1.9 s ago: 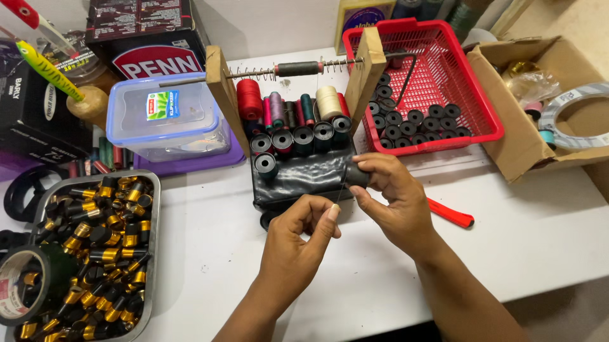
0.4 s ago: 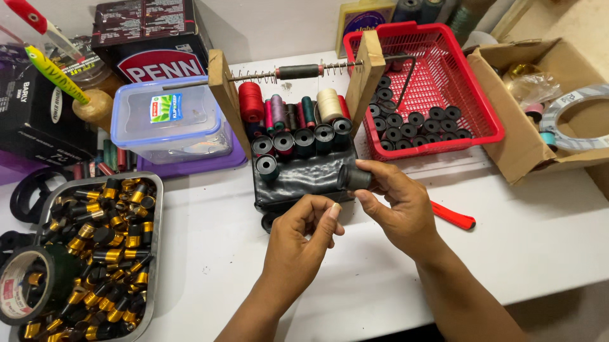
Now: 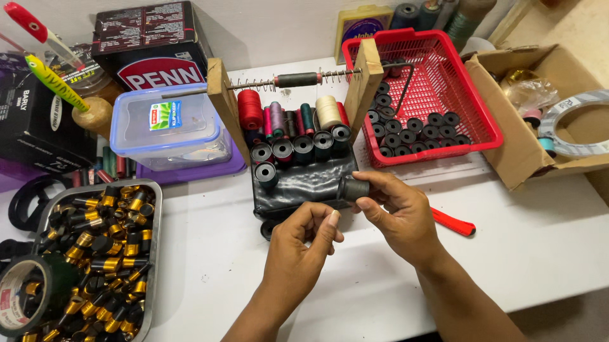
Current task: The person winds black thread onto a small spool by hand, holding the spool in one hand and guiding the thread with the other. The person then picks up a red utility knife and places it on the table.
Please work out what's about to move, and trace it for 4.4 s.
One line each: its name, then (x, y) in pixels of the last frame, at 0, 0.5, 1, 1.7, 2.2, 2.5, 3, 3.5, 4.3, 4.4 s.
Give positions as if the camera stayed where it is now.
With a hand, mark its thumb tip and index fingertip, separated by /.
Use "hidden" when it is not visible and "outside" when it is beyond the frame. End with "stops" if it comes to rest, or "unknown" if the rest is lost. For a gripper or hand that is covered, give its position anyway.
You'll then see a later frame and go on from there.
small black spool wound with thread: (354, 188) (354, 192) (361, 190) (389, 170) (394, 165) (396, 169) (392, 179) (382, 210) (348, 200) (350, 196)
left hand: (337, 217)/(338, 226) (338, 218)/(340, 227) (343, 222)/(345, 225) (346, 225)/(348, 226) (344, 222)/(346, 229) (342, 219)/(344, 225) (338, 220)/(341, 221) (324, 212)/(328, 211) (312, 213)/(316, 216) (316, 215)/(319, 218)
right hand: (360, 203)/(357, 176) (366, 194)/(352, 182) (375, 190)/(358, 184) (413, 165)/(391, 171) (418, 157)/(399, 169) (421, 160)/(398, 171) (416, 168)/(392, 179) (407, 199)/(380, 204) (353, 218)/(356, 194) (353, 215)/(359, 190)

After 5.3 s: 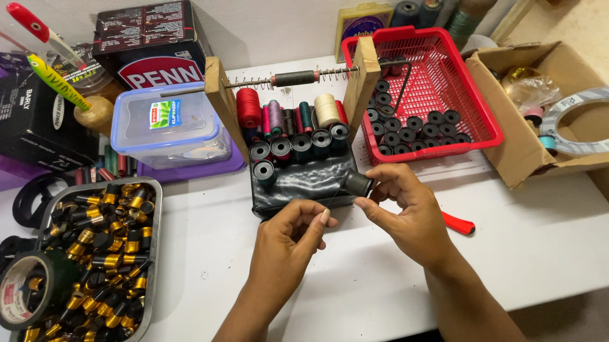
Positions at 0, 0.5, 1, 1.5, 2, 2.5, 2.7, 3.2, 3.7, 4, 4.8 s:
small black spool wound with thread: (358, 184) (359, 185) (360, 184) (360, 185) (358, 187) (355, 193) (352, 197) (347, 210) (338, 204) (341, 205) (379, 167)
left hand: (326, 217)/(327, 222) (328, 217)/(330, 221) (331, 218)/(332, 221) (330, 220)/(332, 221) (331, 219)/(333, 222) (335, 221)/(334, 213) (339, 223)/(332, 193) (341, 227)/(336, 199) (333, 218)/(331, 197) (339, 223)/(334, 197) (330, 221)/(334, 224)
right hand: (358, 203)/(369, 178) (359, 204)/(371, 178) (360, 204)/(372, 178) (363, 203)/(373, 179) (365, 201)/(369, 180) (367, 197)/(365, 187) (369, 194)/(361, 192) (362, 200)/(353, 205) (341, 232)/(347, 187) (346, 224)/(348, 195) (383, 180)/(386, 161)

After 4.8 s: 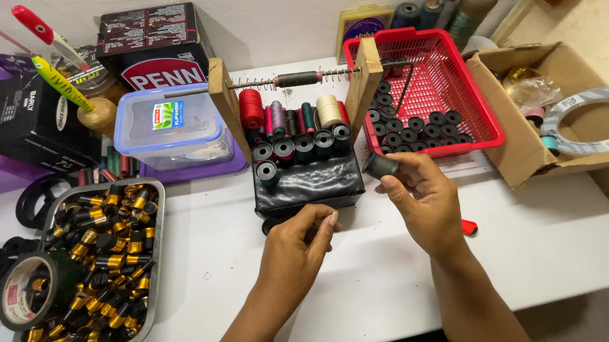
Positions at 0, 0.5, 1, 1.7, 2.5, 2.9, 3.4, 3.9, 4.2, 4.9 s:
small black spool wound with thread: (381, 166) (375, 178) (369, 188) (362, 224) (347, 196) (352, 190) (351, 191) (349, 201) (344, 214) (338, 211)
left hand: (332, 220)/(336, 223) (331, 217)/(336, 219) (329, 217)/(334, 217) (324, 213)/(328, 213) (317, 218)/(323, 216) (321, 218)/(327, 217) (324, 218)/(330, 218) (338, 223)/(330, 205) (343, 226)/(338, 201) (339, 221)/(336, 206)
right hand: (385, 179)/(388, 160) (394, 178)/(378, 176) (388, 182)/(369, 195) (378, 227)/(358, 211) (351, 214)/(352, 189) (353, 209)/(363, 182) (352, 212)/(362, 186) (365, 200)/(357, 203) (361, 203)/(347, 216) (339, 221)/(336, 204)

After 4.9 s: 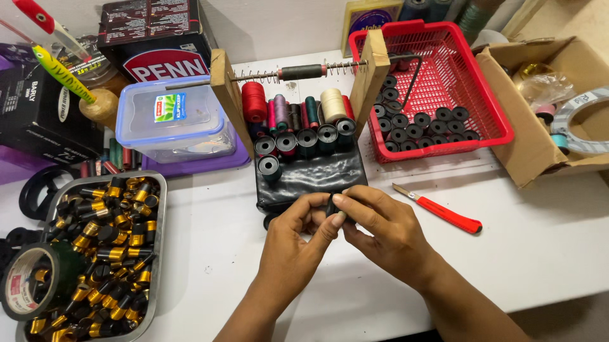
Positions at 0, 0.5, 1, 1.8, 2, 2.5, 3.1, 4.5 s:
small black spool wound with thread: (340, 207) (374, 170) (369, 174) (362, 192) (364, 203) (343, 225) (362, 183) (372, 178)
left hand: (341, 217)/(338, 202) (327, 214)/(329, 205) (328, 212)/(331, 210) (329, 213)/(332, 193) (324, 211)/(331, 191) (296, 201)/(297, 183) (317, 215)/(321, 206) (329, 216)/(333, 214)
right hand: (341, 217)/(339, 200) (369, 187)/(388, 161) (371, 185)/(381, 172) (377, 187)/(365, 196) (379, 202)/(367, 200) (346, 241)/(349, 221) (360, 202)/(374, 177) (371, 193)/(384, 175)

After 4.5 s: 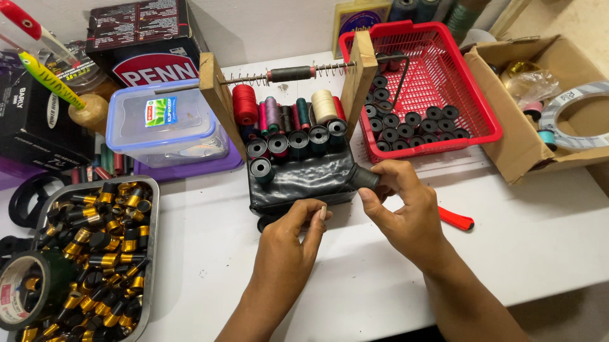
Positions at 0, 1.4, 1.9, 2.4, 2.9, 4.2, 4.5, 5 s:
small black spool wound with thread: (364, 178) (340, 245) (337, 197) (344, 189) (346, 187) (343, 196) (339, 203) (334, 205)
left hand: (321, 216)/(325, 214) (305, 206)/(303, 185) (312, 212)/(313, 212) (315, 215)/(318, 216) (318, 215)/(321, 218) (332, 219)/(323, 194) (338, 221)/(325, 185) (332, 216)/(330, 197)
right hand: (362, 192)/(375, 174) (350, 252)/(347, 237) (339, 217)/(346, 192) (342, 209)/(352, 186) (344, 206)/(356, 182) (353, 194)/(350, 191) (351, 194)/(345, 199) (334, 230)/(331, 187)

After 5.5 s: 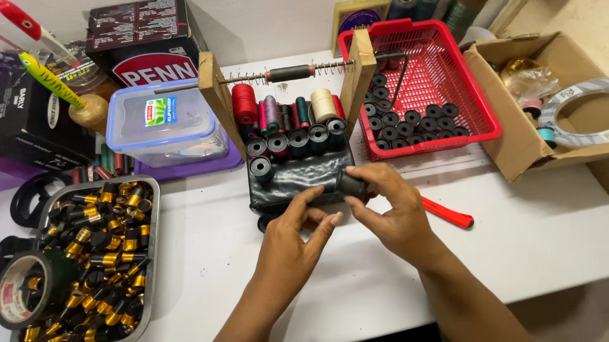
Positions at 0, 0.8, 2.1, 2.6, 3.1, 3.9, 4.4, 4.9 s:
small black spool wound with thread: (352, 184) (357, 173) (356, 183) (347, 229) (329, 231) (345, 186) stops
left hand: (337, 219)/(324, 188) (328, 216)/(333, 219) (332, 212)/(336, 205) (317, 207)/(324, 197) (301, 208)/(309, 195) (314, 213)/(319, 214) (317, 212)/(321, 212) (326, 215)/(323, 199)
right hand: (349, 200)/(349, 172) (356, 185)/(366, 169) (372, 176)/(364, 181) (357, 223)/(346, 214) (334, 245)/(329, 221) (341, 207)/(358, 182) (342, 204)/(361, 181) (349, 202)/(360, 186)

